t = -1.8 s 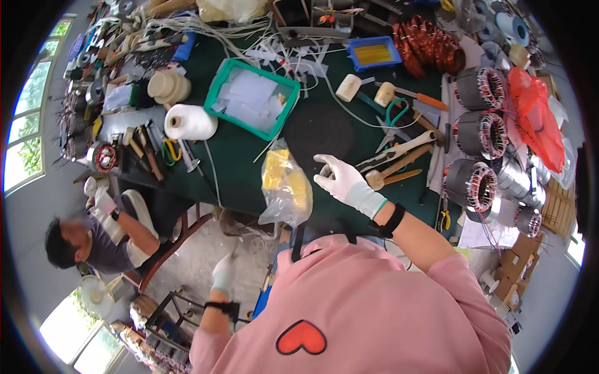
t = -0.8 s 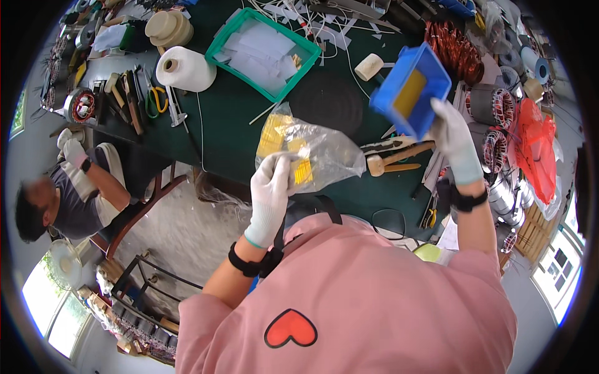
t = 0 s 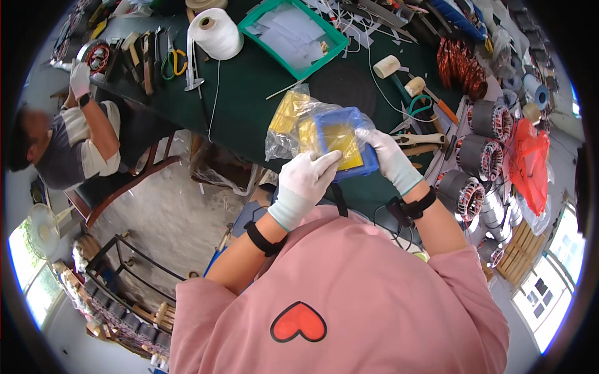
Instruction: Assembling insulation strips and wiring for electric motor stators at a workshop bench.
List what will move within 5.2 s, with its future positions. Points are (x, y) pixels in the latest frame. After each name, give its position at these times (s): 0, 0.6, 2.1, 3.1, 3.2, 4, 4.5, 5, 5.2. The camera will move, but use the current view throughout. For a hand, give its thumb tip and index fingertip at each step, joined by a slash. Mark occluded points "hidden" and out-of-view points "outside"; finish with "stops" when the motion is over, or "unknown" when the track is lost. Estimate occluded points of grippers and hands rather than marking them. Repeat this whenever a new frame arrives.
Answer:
clear plastic bag of yellow strips: (301, 128) (310, 124) (331, 117) (316, 132) (316, 134) (313, 125) stops
small blue plastic bin: (344, 142) (356, 166) (403, 134) (234, 98) (240, 95) (242, 87) stops
bunch of yellow insulation strips: (343, 146) (352, 160) (391, 132) (233, 103) (240, 100) (240, 96) (243, 88) stops
left hand: (333, 166)/(339, 156) (292, 124)/(300, 118) (362, 184)/(375, 171) (235, 116)/(235, 113) (243, 117)/(242, 114) (228, 100)/(226, 97) (212, 114)/(212, 106) (202, 131)/(204, 123) (203, 125)/(204, 118)
right hand: (361, 132)/(354, 134) (366, 155)/(373, 154) (411, 129)/(414, 131) (317, 151)/(313, 152) (317, 154)/(312, 155) (247, 121)/(250, 86) outside outside outside

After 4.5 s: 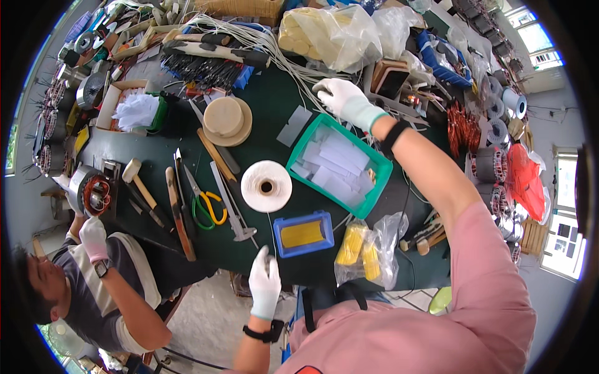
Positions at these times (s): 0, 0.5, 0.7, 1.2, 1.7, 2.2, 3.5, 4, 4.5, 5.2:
small blue plastic bin: (303, 234) (303, 234) (303, 234) (303, 234) (303, 234) (303, 234) (303, 234) (303, 234) (379, 265) (413, 239)
bunch of yellow insulation strips: (302, 234) (302, 234) (302, 234) (302, 234) (302, 234) (302, 234) (302, 234) (302, 234) (364, 263) (404, 235)
left hand: (272, 259)/(266, 249) (263, 273)/(258, 263) (262, 268)/(258, 259) (298, 273)/(298, 266) (325, 269)/(323, 259) (394, 275)/(390, 265) (376, 316)/(370, 312) (267, 245)/(253, 240) (349, 245)/(343, 230) (385, 255)/(388, 254)
right hand: (319, 94)/(316, 91) (297, 93)/(303, 82) (312, 113)/(315, 107) (485, 190)/(477, 187) (549, 261)/(549, 256) (542, 218)/(540, 218) (541, 218)/(543, 213) (488, 265)/(484, 266) (451, 267)/(443, 219) (414, 252)/(415, 238)

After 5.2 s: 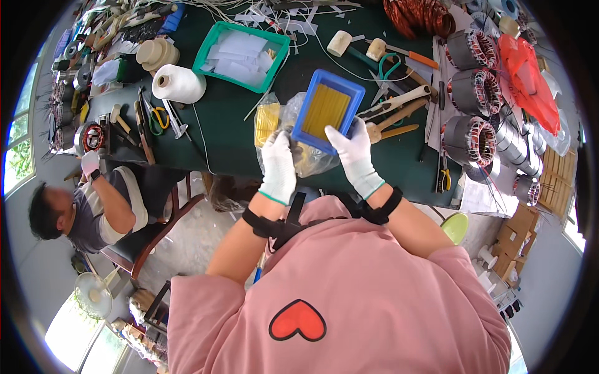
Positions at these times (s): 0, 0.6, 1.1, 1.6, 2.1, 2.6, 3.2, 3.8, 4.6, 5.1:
clear plastic bag of yellow strips: (286, 127) (281, 136) (268, 139) (271, 142) (278, 142) (265, 145) (263, 140) (255, 154) (331, 165) (394, 162)
small blue plastic bin: (328, 111) (331, 139) (334, 152) (340, 158) (328, 126) (305, 117) (319, 145) (358, 61) stops
bunch of yellow insulation strips: (325, 112) (329, 141) (329, 158) (338, 160) (300, 142) (279, 147) (267, 150) (247, 156) (353, 169) (389, 175)
left hand: (288, 130)/(296, 129) (318, 126)/(318, 123) (306, 124)/(309, 121) (315, 130)/(317, 131) (341, 158)/(337, 144) (317, 171)/(311, 164) (297, 173)/(293, 169) (226, 172)/(226, 167) (327, 200)/(339, 169) (384, 164)/(393, 153)
right hand: (327, 125)/(340, 115) (328, 159)/(345, 132) (339, 166)/(341, 135) (346, 170)/(343, 139) (359, 148)/(350, 142) (308, 141)/(328, 114) (336, 151)/(349, 125) (318, 147)/(313, 108) (331, 157)/(326, 164) (400, 172)/(407, 161)

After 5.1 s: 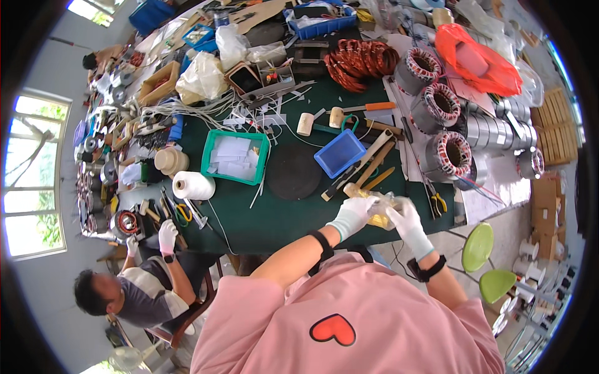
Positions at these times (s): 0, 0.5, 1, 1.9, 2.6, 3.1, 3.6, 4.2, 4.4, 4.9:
clear plastic bag of yellow strips: (378, 208) (370, 213) (364, 196) stops
bunch of yellow insulation strips: (378, 220) (366, 220) (359, 212) stops
green plastic basket of insulation papers: (236, 156) (236, 156) (246, 190) stops
translucent insulation paper strip: (206, 145) (206, 145) (206, 145) (280, 109) hidden hidden hidden hidden hidden hidden
small translucent insulation paper piece: hidden hidden (180, 144) (180, 144) (202, 142) (222, 164) (251, 194) (251, 194) (251, 194) hidden
left hand: (371, 213)/(377, 200) (276, 183)/(271, 173) (274, 211)/(271, 210) (205, 161)/(203, 162) (215, 144)/(214, 144) (208, 190)/(186, 173) (208, 168)/(190, 148) (241, 121)/(238, 115) (235, 107)/(232, 97) (248, 100)/(245, 87)
right hand: (386, 214)/(389, 202) (380, 216)/(380, 198) (307, 160)/(304, 153) (303, 125)/(301, 119) (285, 177)/(281, 172) (257, 195)/(253, 183) (298, 112)/(296, 101) (300, 81)/(308, 85) (307, 88)/(310, 89) (311, 76)/(315, 82)

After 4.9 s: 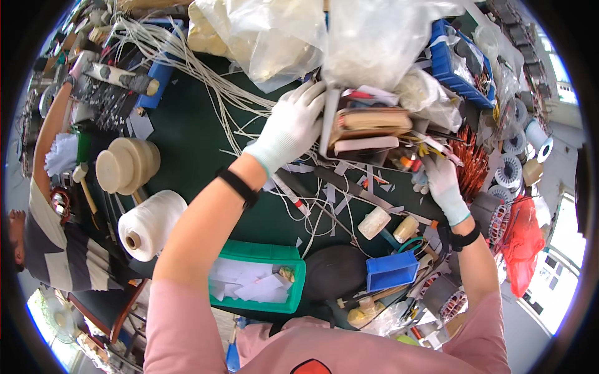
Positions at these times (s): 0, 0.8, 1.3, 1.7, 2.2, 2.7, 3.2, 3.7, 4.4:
grey desk organizer with phone and tools: (379, 133) (443, 106) (441, 107) (361, 101) (360, 106) stops
crumpled translucent white plastic bag: (379, 42) (464, 21) (473, 30) (357, 24) hidden hidden hidden hidden (346, 0)
white marker with red band: (291, 195) (291, 195) (291, 195) (291, 195) (291, 195) (291, 195) (335, 179) (311, 205) hidden
metal file with dark handle: (356, 190) (356, 190) (356, 190) (356, 190) (356, 190) (356, 190) (350, 175) (364, 199) (384, 203)
bundle of long white sleeving tubes: (195, 67) (195, 67) (195, 67) (195, 67) (195, 67) (195, 67) (195, 67) (208, 86) hidden
left hand: (318, 117)/(329, 90) (372, 98)/(376, 70) (362, 181)/(376, 167) (357, 183)/(354, 169) (324, 337)/(330, 324) (208, 271)/(207, 256) (211, 139)/(241, 100) (221, 111)/(230, 101) (232, 89)/(235, 79)
right hand: (424, 157)/(418, 163) (471, 158)/(461, 169) (469, 151)/(458, 158) (417, 135)/(408, 142) (407, 153)/(403, 146) (291, 216)/(301, 178) (341, 193)/(346, 175) (328, 202)/(332, 182) (299, 161)/(305, 160)

